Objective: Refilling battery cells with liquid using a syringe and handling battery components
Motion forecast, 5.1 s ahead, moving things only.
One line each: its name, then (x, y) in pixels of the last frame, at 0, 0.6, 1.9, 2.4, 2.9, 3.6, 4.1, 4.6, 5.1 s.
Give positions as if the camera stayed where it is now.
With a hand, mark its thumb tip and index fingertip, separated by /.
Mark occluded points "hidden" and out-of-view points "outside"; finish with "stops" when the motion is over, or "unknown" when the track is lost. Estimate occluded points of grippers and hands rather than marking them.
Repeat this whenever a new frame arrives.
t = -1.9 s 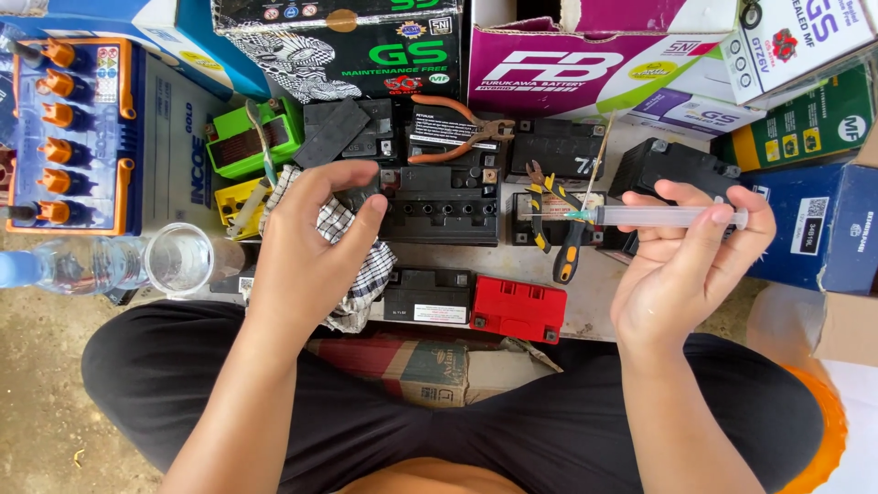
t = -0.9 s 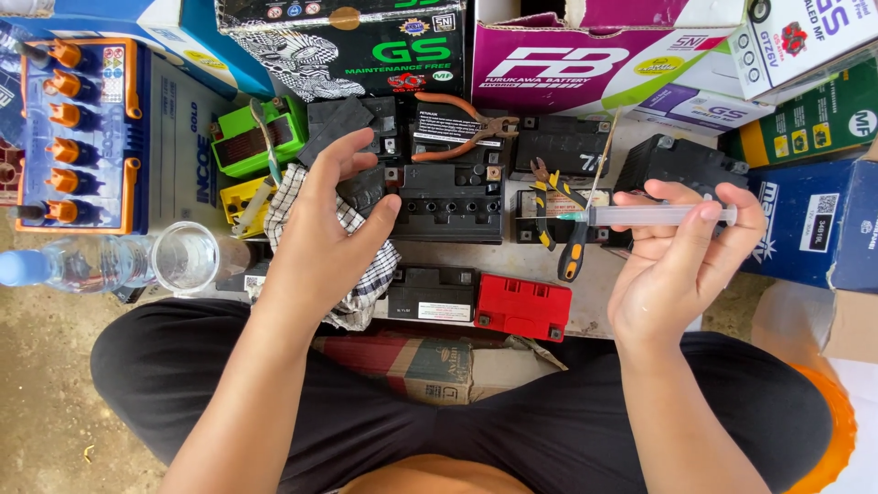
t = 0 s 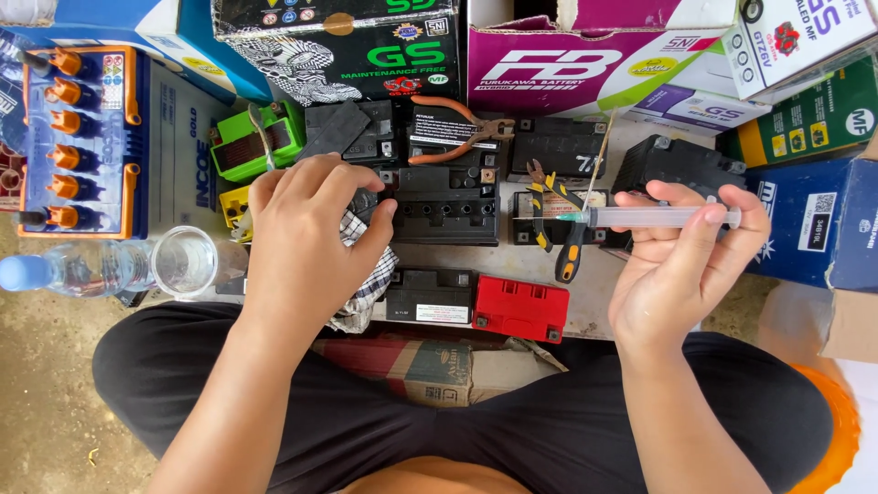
left hand: (384, 210)/(372, 188) (384, 211)/(384, 191) (376, 206)/(383, 192) (382, 200)/(384, 190) (383, 223)/(379, 208) (401, 223)/(403, 194) (387, 217)/(401, 187) (383, 234)/(395, 214) (397, 215)/(398, 203)
right hand: (715, 214)/(730, 191) (706, 214)/(721, 193) (695, 216)/(712, 196) (692, 215)/(708, 196) stops

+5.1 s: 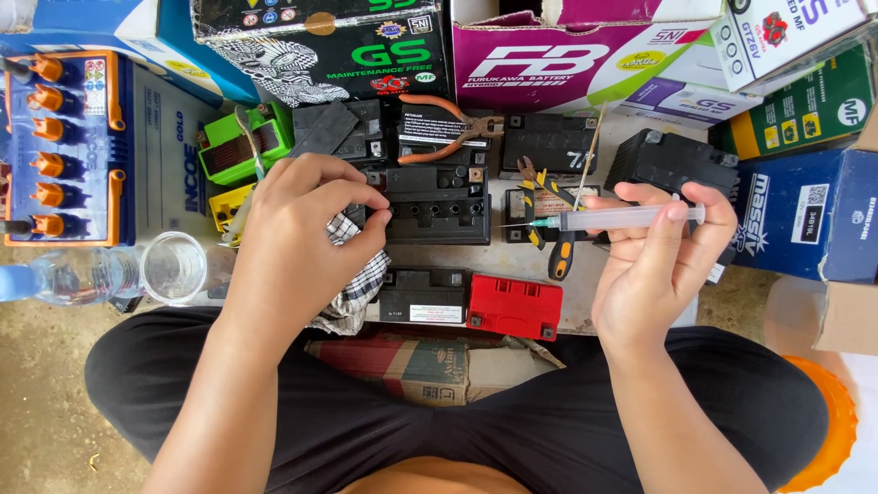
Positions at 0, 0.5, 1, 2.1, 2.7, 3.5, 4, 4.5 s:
left hand: (377, 220)/(377, 208) (380, 220)/(384, 206) (374, 251)/(391, 219) (443, 173)/(456, 162) (401, 184)/(408, 163) (397, 217)/(404, 189) (401, 210)/(419, 154) (418, 192)/(440, 173)

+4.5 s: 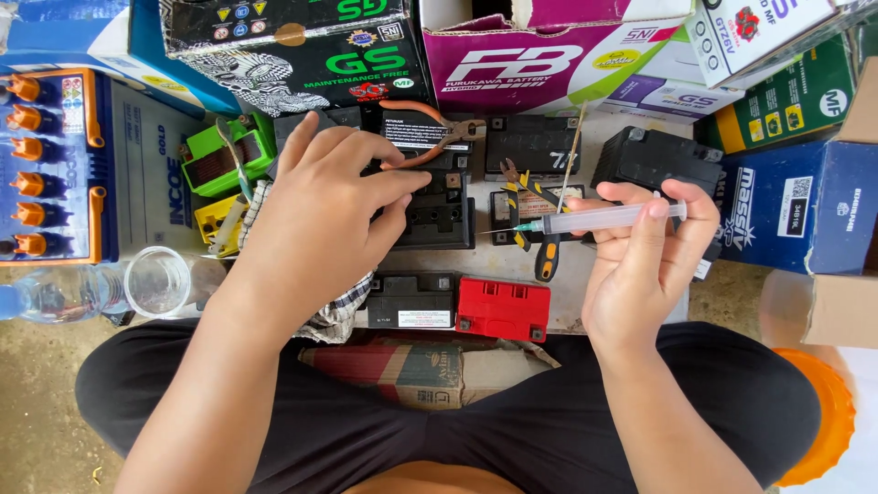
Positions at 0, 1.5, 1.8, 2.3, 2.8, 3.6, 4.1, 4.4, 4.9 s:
left hand: (399, 199)/(421, 179) (406, 224)/(408, 216) (402, 218)/(408, 188) (418, 206)/(430, 175) (426, 196)/(426, 186) (425, 225)/(428, 209) (424, 217)/(429, 166) (429, 219)/(434, 190) (439, 209)/(444, 197)

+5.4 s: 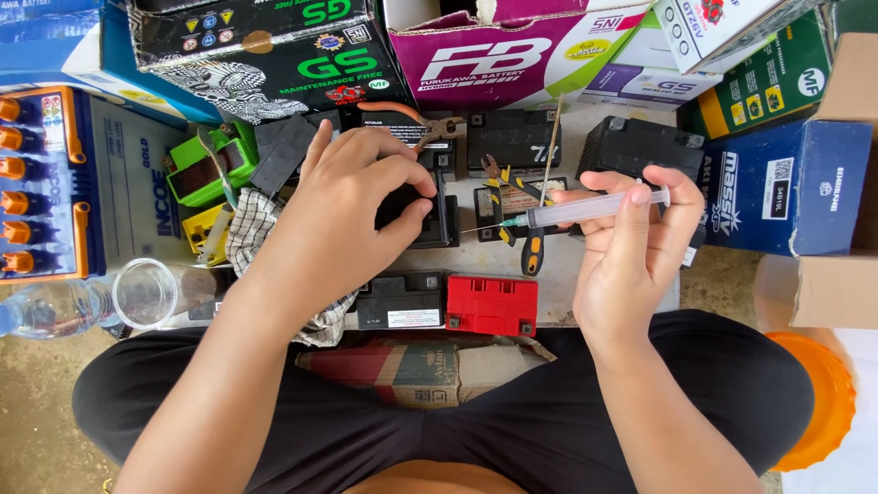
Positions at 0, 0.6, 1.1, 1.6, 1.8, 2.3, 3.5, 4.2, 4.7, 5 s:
clear syringe with needle: (586, 209) (586, 208) (585, 209) (588, 208) (590, 209) (591, 210) (590, 202) (575, 171) (563, 165) (567, 168)
left hand: (418, 208)/(421, 201) (423, 202)/(421, 203) (416, 201)/(411, 192) (419, 200)/(414, 199) (421, 203)/(418, 193) (412, 203)/(427, 196) (407, 194)/(414, 184) (418, 215)/(418, 201) (421, 211)/(422, 196) (418, 209)/(423, 192)
right hand: (640, 198)/(650, 173) (639, 198)/(650, 173) (639, 198)/(650, 172) (642, 199)/(653, 174) (645, 198)/(657, 173) (644, 197)/(656, 173) (646, 195)/(669, 167) (624, 160)/(650, 136) (610, 146)/(625, 124) (616, 153)/(637, 131)

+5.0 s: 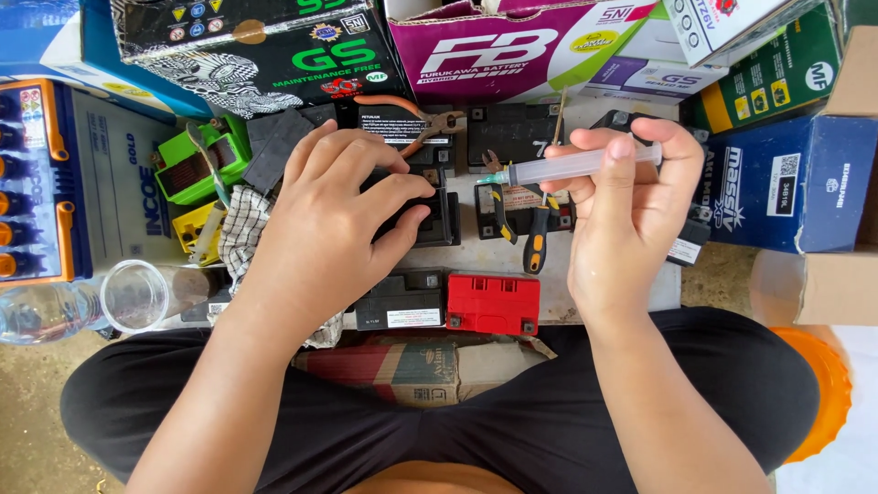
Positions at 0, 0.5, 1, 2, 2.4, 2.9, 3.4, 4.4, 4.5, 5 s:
clear syringe with needle: (571, 165) (566, 160) (554, 160) (586, 167) (610, 162) (604, 165) stops
left hand: (418, 207)/(423, 190) (415, 205)/(421, 188) (421, 205)/(424, 191) (419, 215)/(432, 195) (421, 221)/(428, 196) (403, 233)/(405, 220) (409, 226)/(413, 216) (408, 226)/(406, 214) (410, 228)/(411, 215) (420, 233)/(425, 218)
right hand: (621, 150)/(642, 127) (608, 142)/(632, 117) (601, 138)/(607, 121) (640, 150)/(653, 128) (673, 146)/(688, 123) (666, 148)/(680, 128) stops

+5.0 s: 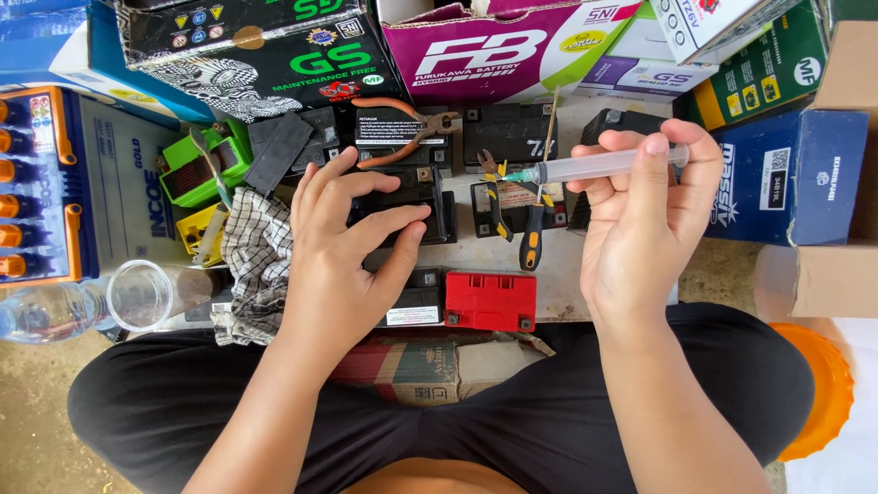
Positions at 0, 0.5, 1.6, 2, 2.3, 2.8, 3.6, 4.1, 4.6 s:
clear syringe with needle: (598, 165) (604, 159) (508, 169) (521, 167) (519, 171) (489, 158) stops
black battery cover strip with red label: (279, 151) (279, 151) (279, 151) (296, 143) (273, 152) (335, 238) (380, 226) stops
left hand: (417, 228)/(423, 213) (414, 237)/(416, 208) (269, 206)/(247, 173) (293, 196)/(283, 162) (260, 186)/(255, 170) (274, 241)/(280, 215) (330, 215)/(307, 170) (329, 221)/(312, 183) (347, 253)/(322, 202)
right hand: (656, 147)/(671, 127) (660, 148)/(679, 126) (511, 190)/(528, 169) (513, 191)/(514, 181) (518, 192)/(527, 183) (451, 248)/(465, 204) (416, 247)/(416, 202) (415, 249)/(421, 191) (420, 254)/(422, 197)

